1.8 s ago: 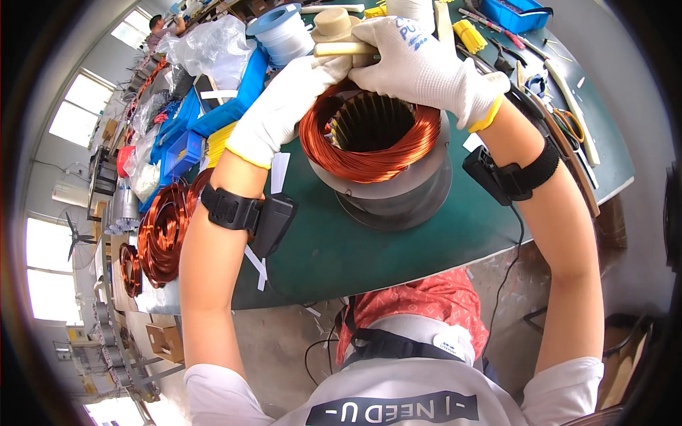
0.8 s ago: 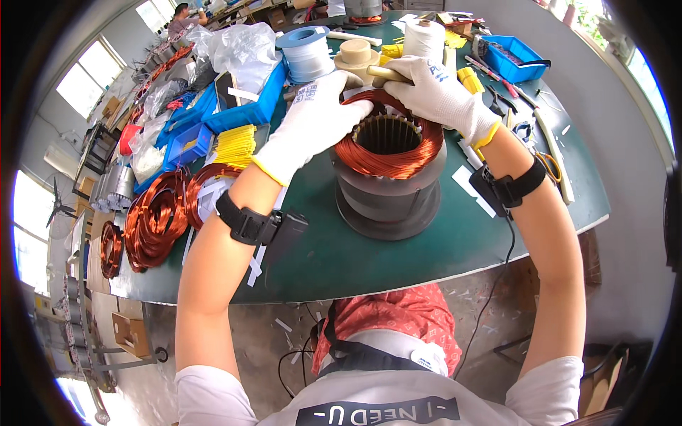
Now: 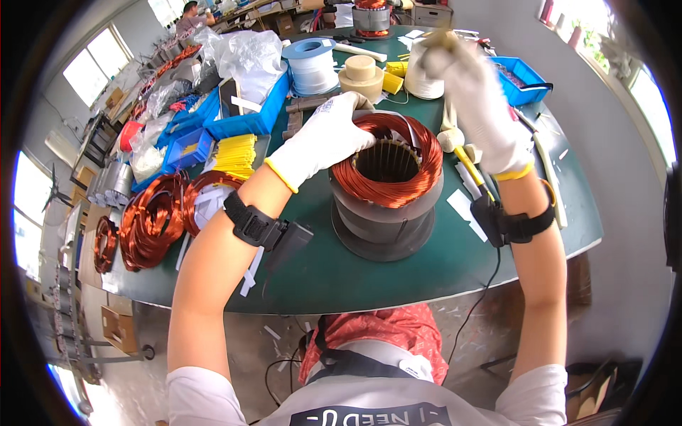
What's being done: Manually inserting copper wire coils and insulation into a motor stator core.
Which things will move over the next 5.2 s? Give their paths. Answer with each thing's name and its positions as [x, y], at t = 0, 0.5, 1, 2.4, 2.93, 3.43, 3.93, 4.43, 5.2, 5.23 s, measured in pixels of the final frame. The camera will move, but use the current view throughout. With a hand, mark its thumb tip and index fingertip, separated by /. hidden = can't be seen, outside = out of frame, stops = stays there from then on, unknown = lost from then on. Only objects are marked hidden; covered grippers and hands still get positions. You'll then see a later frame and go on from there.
motor stator with copper windings: [386, 186] [389, 187] [390, 187] [387, 182] [389, 184] [386, 191] [381, 187] [403, 182] [379, 194] [379, 194]
flat bamboo stick tool: [441, 45] [419, 50] [402, 56] [383, 79] [398, 82] [400, 105] [409, 90] [454, 210] stops
white insulation paper sheet: [464, 208] [464, 208] [464, 208] [464, 208] [464, 208] [464, 208] [464, 208] [465, 204] [366, 281] [347, 278]
left hand: [370, 136]/[367, 108] [380, 138]/[377, 111] [382, 138]/[378, 114] [381, 120]/[373, 103] [376, 115]/[369, 103] [385, 107]/[399, 113] [368, 113]/[378, 111] [406, 197]/[394, 180] [425, 316]/[446, 297] [418, 308]/[438, 285]
right hand: [431, 54]/[427, 56] [432, 3]/[418, 11] [398, 19]/[393, 33] [389, 82]/[395, 70] [403, 98]/[404, 92] [391, 123]/[408, 118] [395, 111]/[395, 100] [465, 204]/[456, 190] [453, 292]/[444, 278] [441, 291]/[427, 278]

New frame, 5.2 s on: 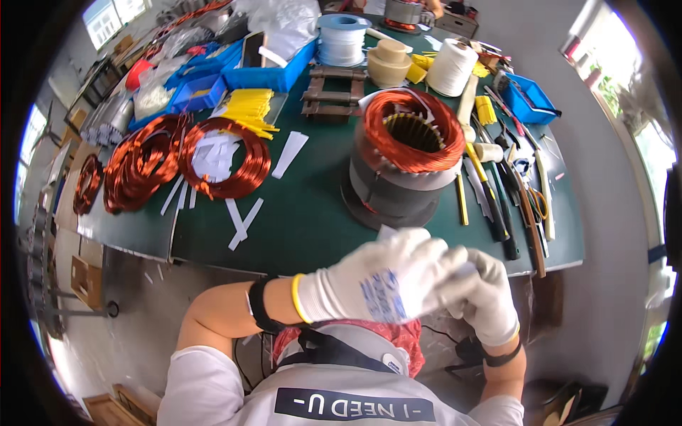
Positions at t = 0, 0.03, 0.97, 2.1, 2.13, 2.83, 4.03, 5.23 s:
white insulation paper sheet: [390, 233] [374, 226] [353, 190] [343, 116] [343, 115] [351, 111] [360, 101] [382, 93]
left hand: [432, 288]/[457, 269] [425, 279]/[450, 256] [367, 168]/[363, 167] [364, 91]/[357, 97] [360, 92]/[351, 98] [357, 96]/[352, 102] [371, 89]/[360, 96] [373, 97]/[361, 108]
right hand: [459, 269]/[447, 256] [449, 265]/[433, 253] [412, 172]/[427, 141] [437, 127]/[414, 93] [435, 128]/[411, 92] [434, 124]/[408, 96] [435, 102]/[414, 103] [429, 108]/[412, 110]

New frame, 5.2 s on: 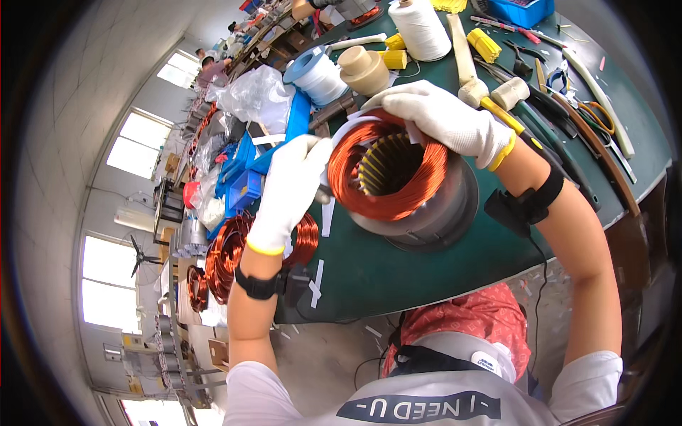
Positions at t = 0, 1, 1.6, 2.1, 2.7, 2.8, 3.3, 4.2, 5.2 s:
motor stator with copper windings: [399, 179] [397, 181] [405, 180] [405, 180] [401, 178] [399, 174] [409, 175] [423, 171] [410, 174]
flat bamboo stick tool: hidden [474, 167] [474, 167] [474, 167] [474, 167] [474, 167] hidden hidden [304, 97]
white insulation paper sheet: [339, 133] [360, 105] stops
left hand: [332, 144]/[334, 157] [325, 144]/[325, 143] [347, 111]/[368, 105] [350, 113]/[376, 106] [356, 107]/[375, 103] [358, 97]/[377, 95] [373, 132]/[357, 112] [377, 112]/[365, 92] [376, 130]/[362, 105]
right hand: [391, 111]/[382, 122] [346, 109]/[349, 103] [372, 113]/[373, 100] [371, 115]/[375, 105] [373, 113]/[374, 107] [374, 101]/[377, 93] [393, 103]/[405, 94] [511, 164]/[507, 157] [315, 40]/[302, 39]

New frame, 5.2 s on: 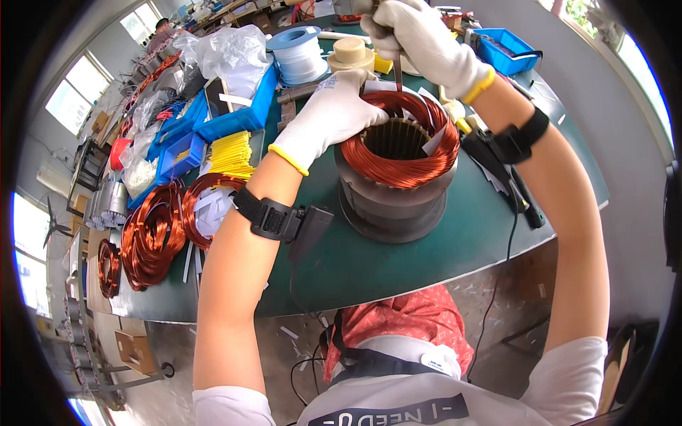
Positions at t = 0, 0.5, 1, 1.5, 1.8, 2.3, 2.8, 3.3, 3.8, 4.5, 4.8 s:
flat bamboo stick tool: [394, 51] [402, 60] [394, 69] [415, 44] [394, 43] [429, 58] [418, 73] [424, 71] [400, 87] [405, 84] [410, 86]
white insulation paper sheet: [428, 98] [428, 98] [428, 98] [428, 98] [428, 98] [428, 98] [428, 98] [428, 98] [405, 96] [377, 95] [351, 116]
left hand: [381, 115]/[369, 90] [391, 113]/[387, 89] [392, 116]/[387, 91] [395, 110]/[389, 88] [393, 115]/[393, 85] [386, 118]/[381, 94] [382, 94]/[374, 80] [339, 68]/[332, 68] [397, 86]/[405, 85] [339, 114]/[335, 123] [349, 88]/[341, 100]
right hand: [380, 14]/[365, 7] [392, 16]/[402, 25] [400, 2]/[410, 35] outside/[438, 35] [392, 8]/[398, 38] outside/[417, 0] [401, 81]/[400, 77] [408, 92]/[415, 87] [398, 96]/[406, 78] [393, 100]/[403, 86] [388, 98]/[392, 75]

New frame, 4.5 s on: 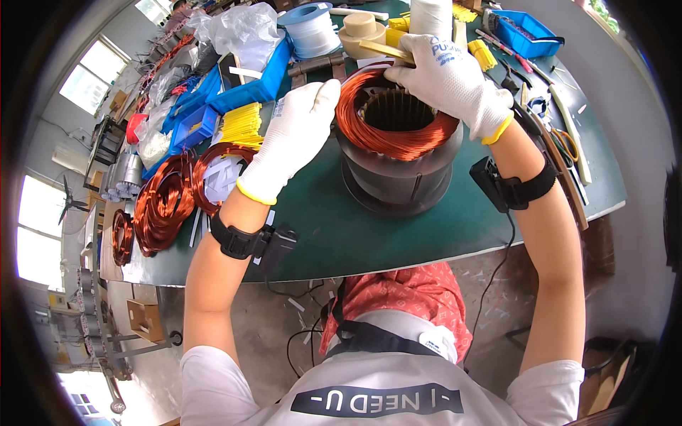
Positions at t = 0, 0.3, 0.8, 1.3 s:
flat bamboo stick tool: [390, 51] [391, 50] [409, 40] [433, 42]
white insulation paper sheet: [370, 66] [344, 87] [347, 83] [350, 79]
left hand: [333, 85]/[333, 95] [341, 60]/[338, 72] [391, 59]/[396, 61] [380, 51]/[366, 62]
right hand: [390, 71]/[402, 59] [383, 69]/[389, 47] [395, 66]/[402, 52] [408, 60]/[406, 55]

